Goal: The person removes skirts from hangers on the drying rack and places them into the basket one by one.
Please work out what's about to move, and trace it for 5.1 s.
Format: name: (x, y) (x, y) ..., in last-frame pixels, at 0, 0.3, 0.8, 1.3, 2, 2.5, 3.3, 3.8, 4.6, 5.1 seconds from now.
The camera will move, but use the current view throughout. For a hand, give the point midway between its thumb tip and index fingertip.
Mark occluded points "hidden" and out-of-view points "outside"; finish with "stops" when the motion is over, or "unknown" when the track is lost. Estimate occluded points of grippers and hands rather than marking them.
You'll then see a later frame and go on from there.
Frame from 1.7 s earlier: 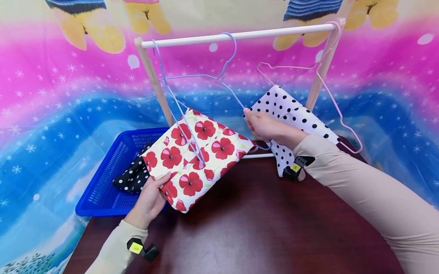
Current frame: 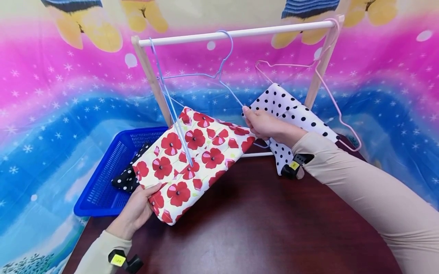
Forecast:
white skirt with red flowers: (191, 162) (190, 162) (192, 161) (192, 160) (192, 159) (199, 166) (189, 184) (188, 182) (181, 176) (174, 172)
light blue wire hanger: (215, 94) (215, 94) (218, 94) (219, 94) (220, 93) (225, 93) (222, 94) (221, 94) stops
left hand: (160, 177) (159, 176) (160, 175) (159, 175) (156, 174) (156, 175) (160, 176) (161, 172) (154, 163) (148, 157)

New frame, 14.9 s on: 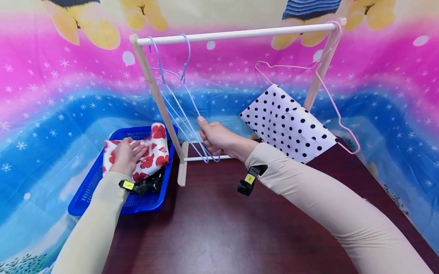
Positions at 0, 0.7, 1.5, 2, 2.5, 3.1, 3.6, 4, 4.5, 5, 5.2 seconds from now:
white skirt with red flowers: (143, 155) (137, 160) (138, 164) (139, 164) (140, 164) (142, 166) (131, 173) stops
left hand: (133, 139) (158, 151) (159, 168) (158, 175) (158, 178) (159, 169) (158, 159) (160, 156) (167, 154) (177, 156) (180, 158)
right hand: (205, 127) (205, 127) (204, 128) (197, 129) (195, 129) (194, 134) (194, 136) (194, 137) (195, 137) (200, 136) (201, 135)

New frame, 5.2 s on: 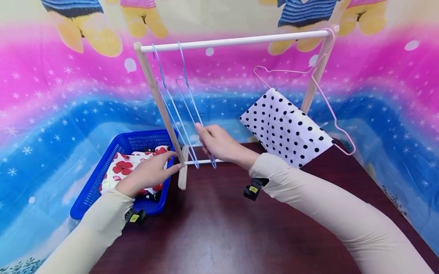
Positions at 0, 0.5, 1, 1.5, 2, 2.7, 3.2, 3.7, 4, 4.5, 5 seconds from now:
left hand: (181, 160) (186, 162) (191, 163) (194, 164) (197, 165) (205, 168) (215, 171) (223, 175) (227, 175) (234, 175) (240, 174)
right hand: (202, 138) (211, 131) (220, 131) (227, 136) (234, 142) (245, 149) (253, 152) (260, 152) (263, 151) (270, 149) (280, 146)

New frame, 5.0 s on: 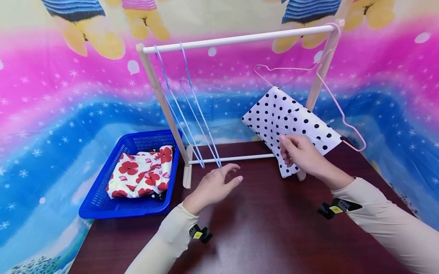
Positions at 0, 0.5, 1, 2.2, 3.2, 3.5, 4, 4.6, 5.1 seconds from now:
pink wire hanger: (312, 92) (312, 92) (312, 92) (312, 92) (312, 92) (312, 92) (310, 92) (306, 93) (303, 93)
left hand: (244, 174) (248, 170) (252, 166) (266, 155) (272, 153) (274, 154) (273, 155) (272, 157) (272, 160)
right hand: (284, 146) (295, 137) (311, 123) (345, 95) (337, 103) (335, 105) (335, 110) (329, 111) (326, 111)

